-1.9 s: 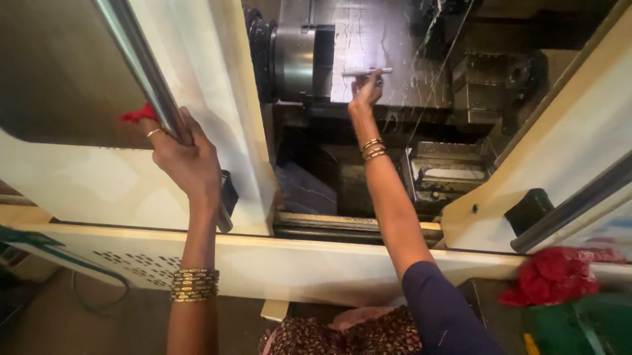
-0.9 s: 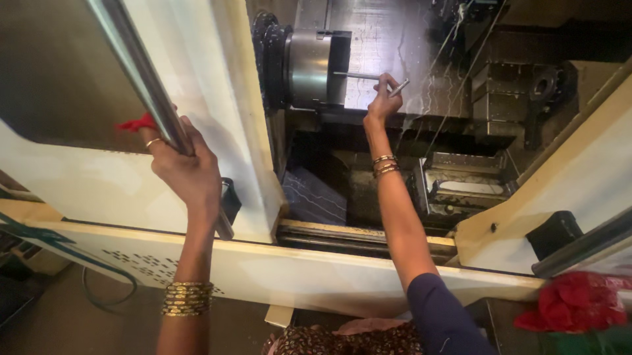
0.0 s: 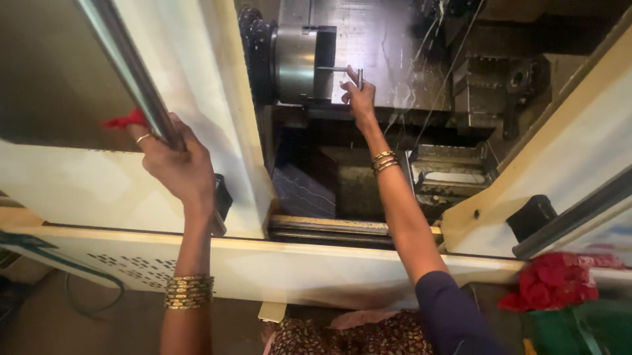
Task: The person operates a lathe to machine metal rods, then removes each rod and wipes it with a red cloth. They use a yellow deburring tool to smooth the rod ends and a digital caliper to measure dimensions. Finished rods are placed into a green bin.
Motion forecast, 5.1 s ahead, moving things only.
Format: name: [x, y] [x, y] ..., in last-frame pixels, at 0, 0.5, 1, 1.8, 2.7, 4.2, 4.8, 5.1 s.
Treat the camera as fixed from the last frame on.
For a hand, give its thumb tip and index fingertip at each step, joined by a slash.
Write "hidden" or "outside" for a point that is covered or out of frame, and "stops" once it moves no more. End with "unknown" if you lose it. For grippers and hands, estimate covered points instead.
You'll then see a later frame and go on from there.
machined shiny metal rod: [360, 80] [354, 81] [395, 173] outside outside [550, 297] [524, 308] [519, 318]
cream sliding lathe door with window: [133, 118] [119, 121] [163, 138] [232, 138] [361, 158] [390, 193] stops
left hand: [175, 117]/[153, 113] [176, 120]/[147, 110] [180, 128]/[173, 110] [214, 131]/[219, 146] [447, 159]/[430, 148] [524, 303]/[505, 269] [519, 324]/[496, 304] [523, 331]/[497, 303]
right hand: [348, 85]/[351, 69] [343, 90]/[353, 72] [390, 161]/[396, 142] outside [626, 278]/outside [556, 292]/[541, 285] [529, 313]/[518, 302] [524, 301]/[514, 311]

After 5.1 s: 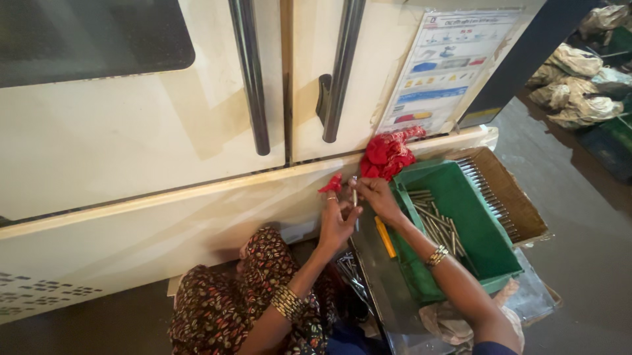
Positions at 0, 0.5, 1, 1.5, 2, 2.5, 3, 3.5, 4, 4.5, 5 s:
machined shiny metal rod: [355, 199] [350, 191] [352, 194] [349, 193] [349, 201] [348, 199] [349, 197] [348, 198] [347, 200] [348, 198] [322, 194]
left hand: [360, 208]/[340, 194] [350, 203]/[335, 189] [355, 204]/[342, 192] [348, 204]/[327, 182] [351, 207]/[329, 190] [346, 200]/[333, 187] [343, 199]/[334, 202] [342, 199]/[335, 193] [343, 199]/[335, 194] [342, 203]/[334, 198] [317, 191]/[308, 179]
right hand: [355, 183]/[352, 195] [350, 191]/[345, 193] [360, 177]/[351, 193] [351, 188]/[345, 191] [353, 196]/[351, 175] [352, 185]/[356, 170] [355, 196]/[349, 177] [353, 195]/[348, 179] [350, 186]/[348, 173] [355, 192]/[350, 174] [352, 198]/[347, 192]

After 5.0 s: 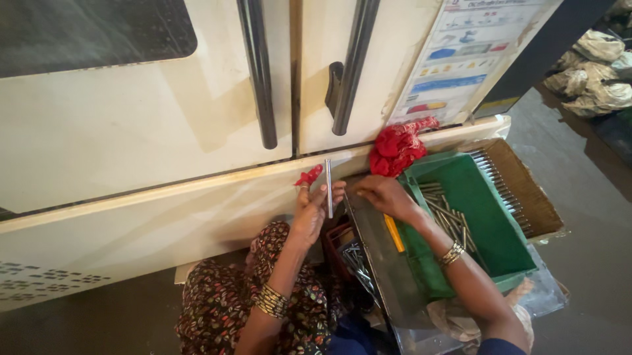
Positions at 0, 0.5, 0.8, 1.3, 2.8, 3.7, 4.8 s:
machined shiny metal rod: [329, 188] [354, 187] [352, 203] [350, 205] [359, 221] [371, 241] hidden
left hand: [324, 186]/[314, 173] [353, 204]/[335, 177] [344, 200]/[334, 182] [344, 197]/[336, 180] [297, 173]/[274, 148] [360, 245]/[369, 233] [285, 210]/[272, 196]
right hand: [359, 193]/[354, 187] [355, 195]/[348, 183] [355, 205]/[349, 195] [355, 204]/[344, 196] [364, 233]/[360, 219] [359, 235]/[353, 228] [393, 207]/[388, 193]

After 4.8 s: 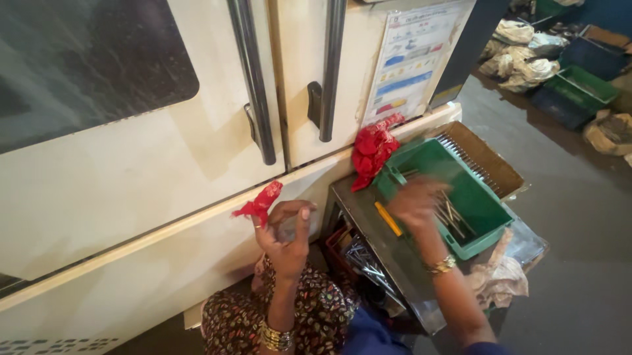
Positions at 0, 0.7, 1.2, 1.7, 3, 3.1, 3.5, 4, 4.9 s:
machined shiny metal rod: hidden [354, 223] [348, 231] [329, 223] [402, 232] [399, 229] [392, 233] [384, 240] [379, 270]
left hand: [304, 210]/[291, 201] [348, 229]/[351, 212] [361, 231]/[346, 201] [342, 216]/[353, 206] [333, 230]/[339, 229] [332, 230]/[339, 231] [361, 247]/[350, 221] [371, 255]/[359, 221] [359, 241]/[364, 217]
right hand: [388, 194]/[380, 183] [355, 215]/[351, 210] [354, 232]/[344, 218] [348, 250]/[344, 238] [395, 235]/[399, 230] [396, 234]/[400, 229] [403, 229]/[395, 225] [392, 229]/[378, 222] [374, 288]/[388, 275]

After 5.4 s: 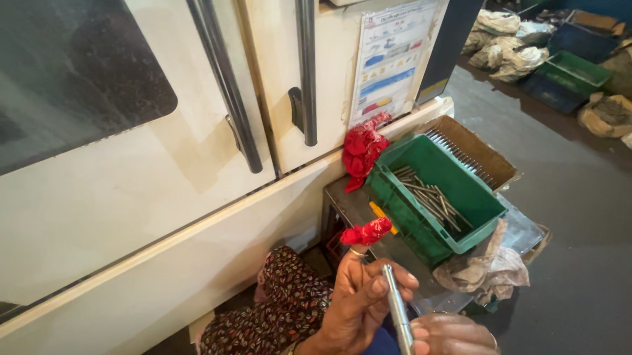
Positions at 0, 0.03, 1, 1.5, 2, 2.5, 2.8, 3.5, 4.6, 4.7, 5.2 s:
machined shiny metal rod: [398, 310] [397, 309] [395, 304] [394, 303] [381, 229] [375, 239] [378, 245] [374, 248] [328, 219] [319, 215] [319, 185]
yellow pen-shaped deburring tool: [383, 217] [383, 217] [383, 217] [383, 217] [383, 217] [383, 217] [383, 217] [383, 217] [384, 216] [390, 207] [390, 242]
left hand: [380, 280]/[382, 238] [381, 280]/[382, 238] [379, 273]/[379, 235] [378, 272]/[376, 237] [381, 246]/[363, 224] [372, 252]/[365, 236] [376, 259]/[369, 241] [368, 252]/[362, 224] [326, 221]/[326, 205] [318, 219]/[315, 202] [316, 192]/[314, 175]
right hand: [413, 328]/[432, 338] [413, 329]/[431, 338] [381, 343]/[415, 328] [397, 340]/[417, 326] [393, 213]/[377, 207] [382, 221]/[366, 213] [384, 226]/[364, 219] [379, 240]/[368, 221] [394, 223]/[396, 212] [403, 219]/[407, 206] [401, 256]/[421, 245]

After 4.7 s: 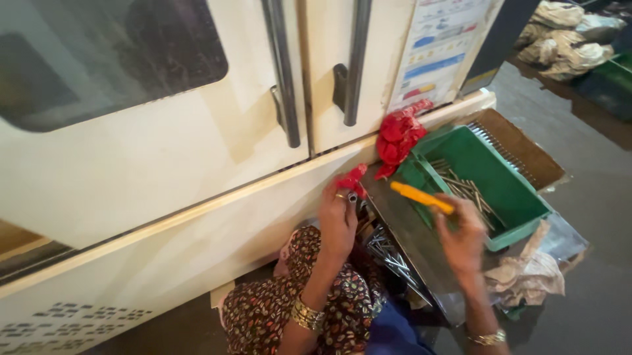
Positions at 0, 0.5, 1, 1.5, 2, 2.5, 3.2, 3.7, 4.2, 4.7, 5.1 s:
machined shiny metal rod: [353, 197] [357, 166] [363, 167] [367, 170] [352, 169] [359, 175] [355, 177] [356, 177] stops
yellow pen-shaped deburring tool: [424, 198] [431, 242] [426, 246] [416, 224] [479, 239] [457, 229] [432, 227] [409, 223] [387, 203] [450, 208] [430, 211]
left hand: [350, 201]/[350, 183] [353, 173]/[353, 156] [354, 170]/[361, 151] [355, 176]/[367, 156] [347, 171]/[356, 155] [352, 180]/[360, 160] [351, 179]/[353, 162] [352, 177]/[356, 163] [354, 179]/[360, 167] stops
right hand: [437, 212]/[443, 199] [442, 244]/[467, 235] [435, 241]/[458, 230] [431, 225]/[448, 209] [509, 220]/[529, 194] [475, 219]/[499, 207] [447, 228]/[471, 213] [423, 222]/[436, 206] [412, 205]/[399, 181] [467, 200]/[458, 171] [437, 204]/[434, 175]

